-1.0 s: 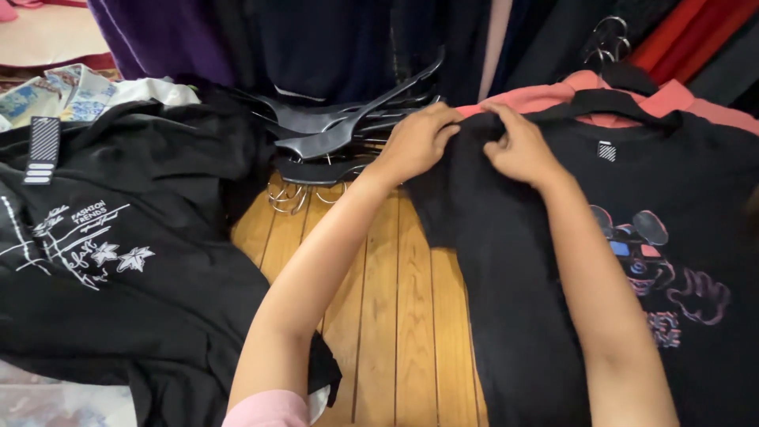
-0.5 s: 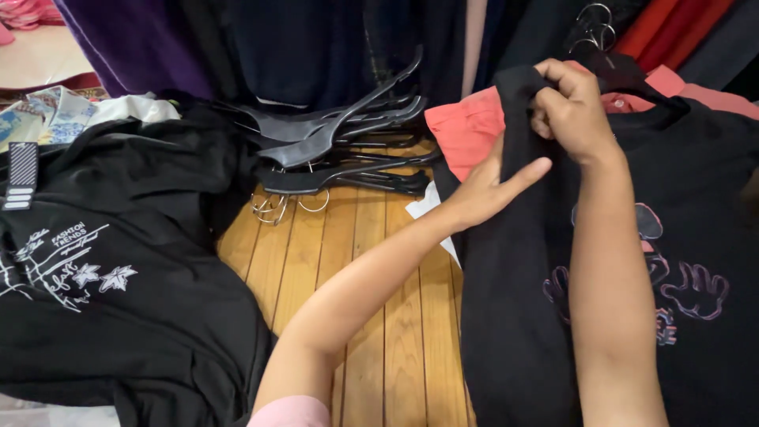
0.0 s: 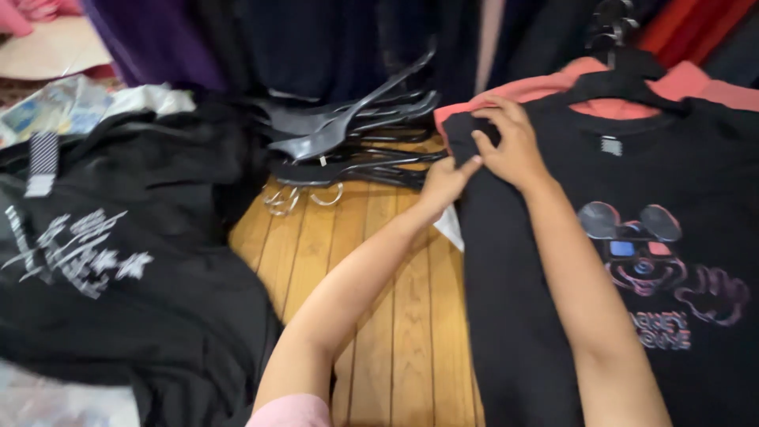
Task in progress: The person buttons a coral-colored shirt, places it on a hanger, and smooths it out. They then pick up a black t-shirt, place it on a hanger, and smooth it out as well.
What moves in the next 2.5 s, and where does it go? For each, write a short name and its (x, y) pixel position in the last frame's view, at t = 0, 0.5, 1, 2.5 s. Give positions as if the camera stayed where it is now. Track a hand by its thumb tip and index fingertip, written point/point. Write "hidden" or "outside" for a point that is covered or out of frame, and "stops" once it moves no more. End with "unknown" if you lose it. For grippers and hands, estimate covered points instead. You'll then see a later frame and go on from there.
black t-shirt with Mickey Mouse print: (634, 261) (576, 239) (576, 239) hidden
black t-shirt with white text and leaf print: (119, 259) (119, 259) (119, 259) (139, 273)
left hand: (482, 160)/(480, 164) (345, 264)/(375, 256) (12, 194)/outside outside
right hand: (479, 135)/(475, 116) (447, 131)/(441, 124) (161, 168)/(150, 148) (181, 138)/(208, 126)

